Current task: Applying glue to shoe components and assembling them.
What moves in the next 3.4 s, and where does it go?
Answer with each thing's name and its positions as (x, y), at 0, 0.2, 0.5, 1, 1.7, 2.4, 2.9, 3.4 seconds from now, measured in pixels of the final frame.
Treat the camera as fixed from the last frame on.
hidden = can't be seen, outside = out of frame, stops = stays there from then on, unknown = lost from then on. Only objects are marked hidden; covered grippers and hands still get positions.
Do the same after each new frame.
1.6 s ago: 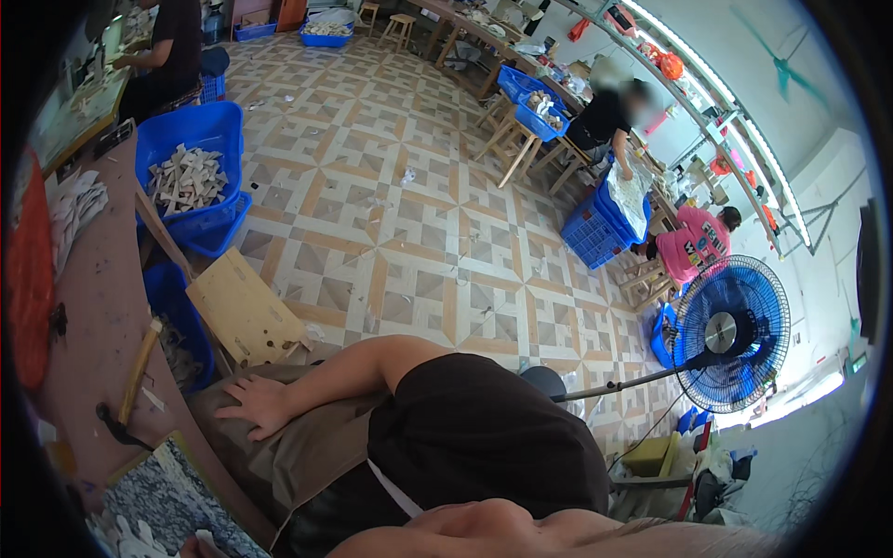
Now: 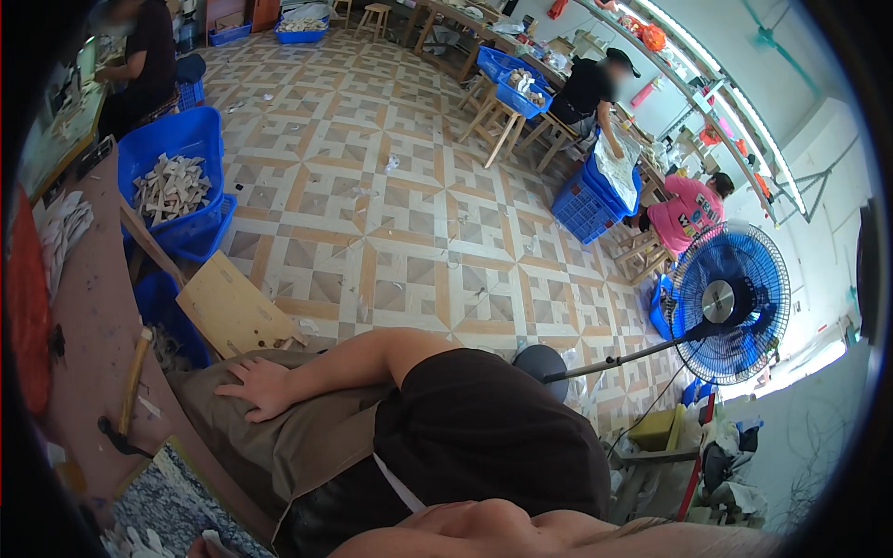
white shoe strap piece: (215, 541) (229, 552) outside outside outside outside outside outside

